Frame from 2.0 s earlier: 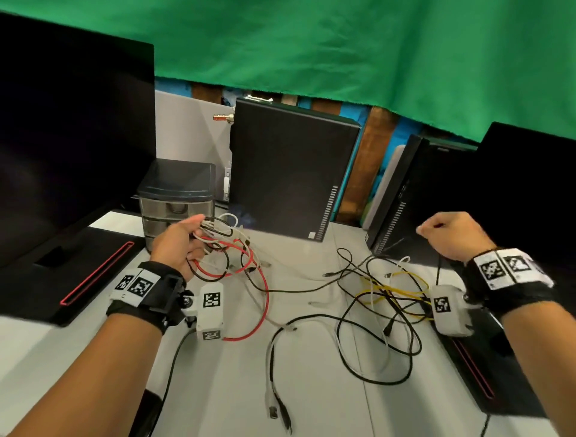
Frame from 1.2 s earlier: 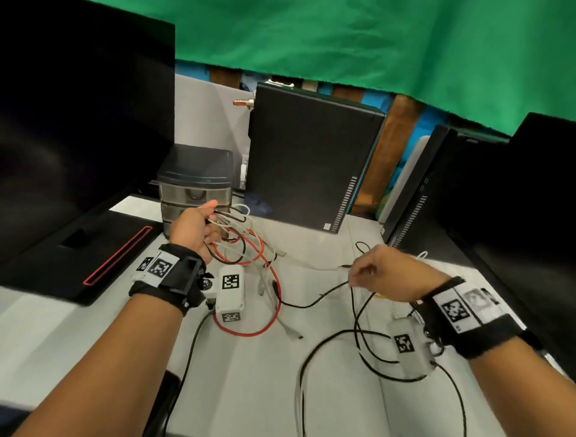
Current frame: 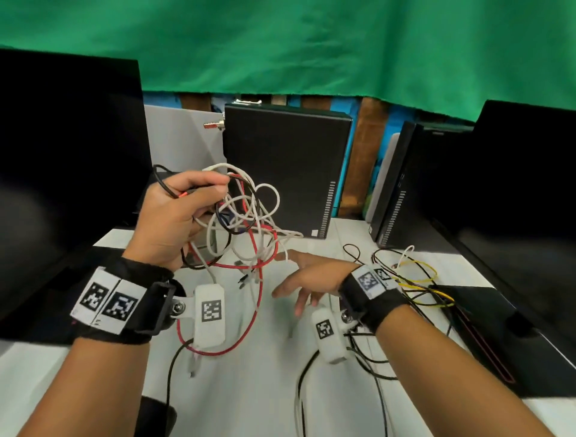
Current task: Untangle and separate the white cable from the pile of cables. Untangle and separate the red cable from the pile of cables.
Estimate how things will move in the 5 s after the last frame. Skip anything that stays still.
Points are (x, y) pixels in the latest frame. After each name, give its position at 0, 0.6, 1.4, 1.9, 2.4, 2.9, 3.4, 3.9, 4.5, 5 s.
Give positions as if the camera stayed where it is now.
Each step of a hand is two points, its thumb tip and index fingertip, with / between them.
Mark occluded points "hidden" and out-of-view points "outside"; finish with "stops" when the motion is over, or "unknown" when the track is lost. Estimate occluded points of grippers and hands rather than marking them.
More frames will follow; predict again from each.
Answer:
red cable: (259, 266) (263, 244) (280, 261) (316, 291) (369, 329) (374, 355) (367, 321) (334, 302) (280, 268) (229, 263)
grey-white cable: (225, 221) (223, 207) (250, 224) (290, 259) (333, 291) (345, 323) (322, 293) (290, 271) (239, 243) (192, 234)
black USB cable: (212, 225) (216, 207) (246, 224) (286, 245) (332, 276) (341, 308) (313, 283) (279, 270) (240, 252) (187, 220)
long white cable: (254, 209) (251, 197) (278, 216) (320, 248) (369, 301) (386, 310) (376, 280) (376, 253) (362, 236) (349, 247)
thick black cable: (351, 356) (351, 356) (378, 330) (370, 332) stops
left hand: (220, 190)/(226, 183) (215, 174)/(213, 169) (245, 189)/(248, 184) (304, 217)/(306, 198) (346, 258)/(342, 232) (374, 309)/(370, 312) (325, 261)/(332, 261) (296, 249)/(295, 234) (219, 197)/(230, 191) (154, 197)/(158, 202)
right hand: (278, 295)/(272, 260) (276, 299)/(262, 303) (377, 268)/(363, 265) (358, 318)/(358, 306) (384, 303)/(373, 317) (396, 295)/(381, 304) (414, 279)/(406, 312) (461, 256)/(455, 283) (496, 258)/(483, 275) (557, 258)/(546, 271)

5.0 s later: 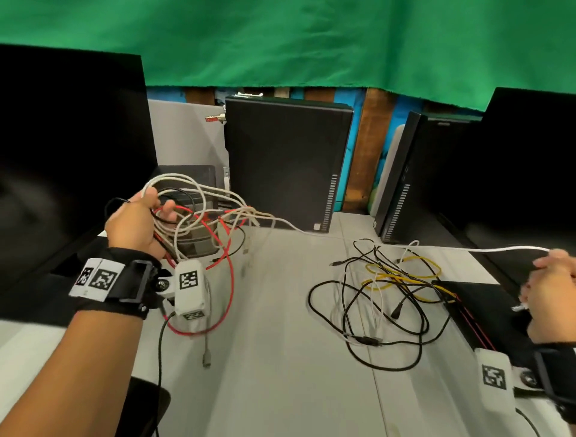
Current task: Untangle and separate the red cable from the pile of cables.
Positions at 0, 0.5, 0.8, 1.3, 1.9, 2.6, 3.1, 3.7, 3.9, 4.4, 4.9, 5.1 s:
red cable: (225, 254) (246, 263) (248, 258) (234, 242) (190, 223) (290, 285) (261, 238) (282, 223) (284, 220) (247, 214) (212, 222) (200, 239)
grey-white cable: (189, 225) (226, 214) (234, 196) (174, 187) (155, 181) (259, 223) (187, 225) (181, 224) (168, 224) (187, 268) (168, 323) (168, 323)
black USB cable: (184, 212) (215, 214) (224, 201) (177, 188) (162, 185) (247, 236) (182, 239) (184, 242) (175, 240) (197, 259) (169, 253) (169, 246)
white USB cable: hidden hidden hidden hidden hidden hidden hidden (290, 191) (285, 184) (255, 222) (224, 229) (208, 234)
long white cable: (342, 239) (259, 251) (269, 246) (293, 209) (347, 301) stops
short white cable: hidden hidden hidden hidden hidden (284, 245) (270, 218) (361, 197) (365, 187) (254, 166) (227, 172) (227, 191)
left hand: (152, 188)/(156, 193) (207, 179)/(217, 174) (213, 164)/(223, 159) (168, 154)/(168, 160) (149, 144)/(153, 151) (248, 177)/(256, 186) (173, 179)/(155, 214) (180, 198)/(180, 193) (145, 196)/(156, 193) (206, 250)/(191, 239) (213, 213)/(212, 225) (199, 201)/(200, 213)
right hand: (563, 253)/(552, 267) (329, 259)/(335, 255) (266, 262)/(269, 257) (392, 220)/(386, 233) (428, 234)/(436, 229) (317, 226)/(302, 215) (334, 199)/(333, 213) (429, 174)/(419, 182) (438, 159)/(427, 168) (276, 120)/(272, 136) (252, 139)/(256, 156) (245, 212)/(254, 217)

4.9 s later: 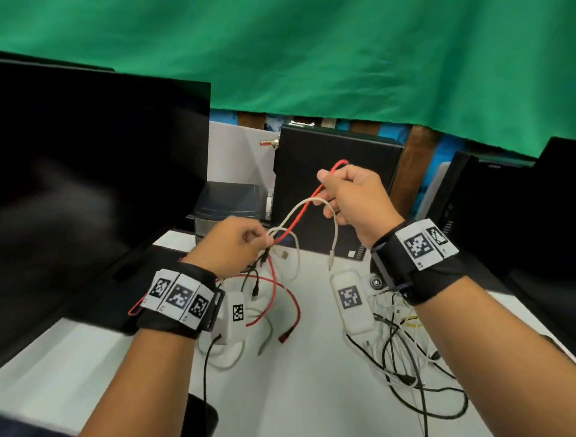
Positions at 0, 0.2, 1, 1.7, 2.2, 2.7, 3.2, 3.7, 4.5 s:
red cable: (275, 245) (261, 259) (343, 309) (325, 300) (337, 304) (319, 314) (317, 330) (301, 286) (270, 295)
black USB cable: (252, 275) (250, 268) (378, 302) (286, 352) stops
white USB cable: (284, 252) (268, 255) (341, 297) (332, 260) (353, 252) (324, 257) (307, 291) (312, 280) (293, 234)
short white cable: (311, 203) (305, 220) (431, 308) (418, 333) stops
left hand: (275, 236)/(272, 247) (263, 223)/(263, 234) (352, 277)/(353, 285) (312, 221)/(323, 217) (349, 217)/(360, 219) (298, 222)/(313, 221) (325, 307)/(330, 280) (320, 265)/(326, 264) (310, 102)/(312, 115)
right hand: (323, 170)/(324, 186) (307, 238)/(313, 243) (423, 339)/(428, 301) (389, 378)/(385, 373) (360, 280)/(360, 277) (318, 283)/(309, 296) (320, 289)/(307, 305) (339, 277)/(329, 278) (292, 294)/(296, 321)

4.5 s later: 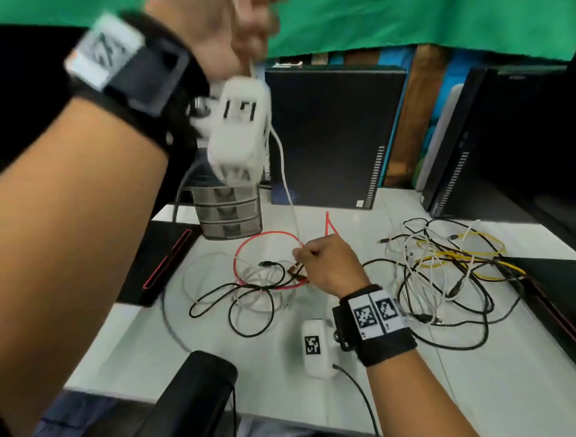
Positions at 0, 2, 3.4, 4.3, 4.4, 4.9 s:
red cable: (275, 252) hidden hidden (307, 241) (303, 250) (303, 250)
white USB cable: (286, 185) hidden hidden (312, 179) (304, 183) hidden

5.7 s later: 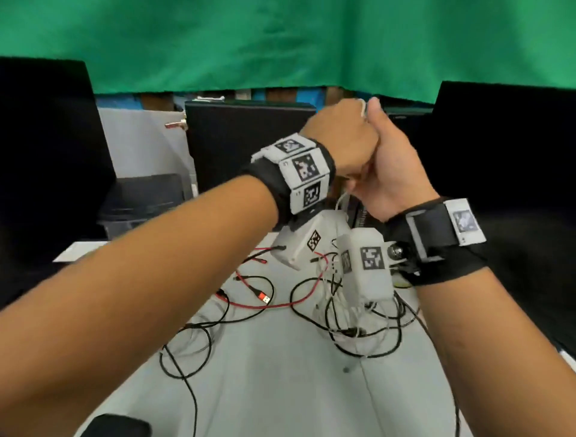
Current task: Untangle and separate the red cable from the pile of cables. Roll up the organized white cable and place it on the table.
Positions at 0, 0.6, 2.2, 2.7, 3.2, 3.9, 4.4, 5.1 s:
red cable: (279, 288) (279, 263) (323, 148) (342, 118) (361, 195) (332, 248) stops
grey-white cable: (189, 342) (189, 342) (189, 342) (189, 342) (189, 342) (202, 316) (227, 279) (218, 222)
black USB cable: (203, 329) (203, 329) (203, 329) (203, 329) (203, 329) (199, 308) (209, 273) (201, 231)
white USB cable: hidden (357, 259) (338, 266) stops

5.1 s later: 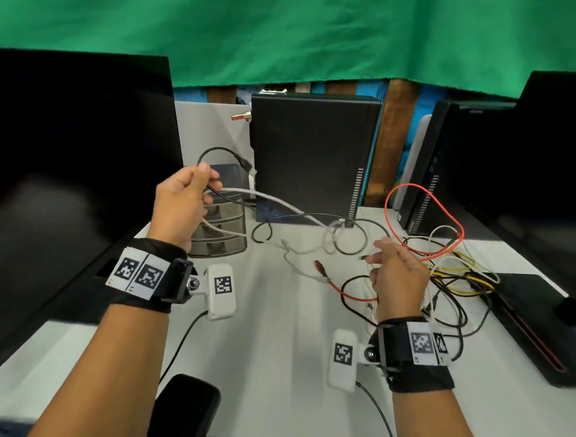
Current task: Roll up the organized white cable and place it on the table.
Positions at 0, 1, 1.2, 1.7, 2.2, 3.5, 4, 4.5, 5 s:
grey-white cable: (279, 212) (258, 287) (293, 288) (260, 186) (312, 168) (274, 232) (218, 161) (302, 202) (299, 219)
black USB cable: (275, 219) (281, 226) (295, 282) (337, 249) (367, 232) (323, 256) (375, 228) (380, 238) (385, 250)
left hand: (202, 163)/(219, 175) (267, 167)/(286, 162) (305, 234)/(298, 233) (185, 134)/(196, 155) (254, 185)/(247, 176) (304, 209)/(312, 207) (195, 139)/(206, 136) (283, 183)/(291, 183) (281, 196)/(292, 197)
right hand: (384, 244)/(373, 244) (270, 259)/(271, 279) (304, 227)/(291, 245) (342, 239)/(346, 256) (355, 207)/(359, 229) (307, 198)/(317, 239) (382, 200)/(390, 220) (322, 259)/(322, 258) (271, 270)/(285, 256)

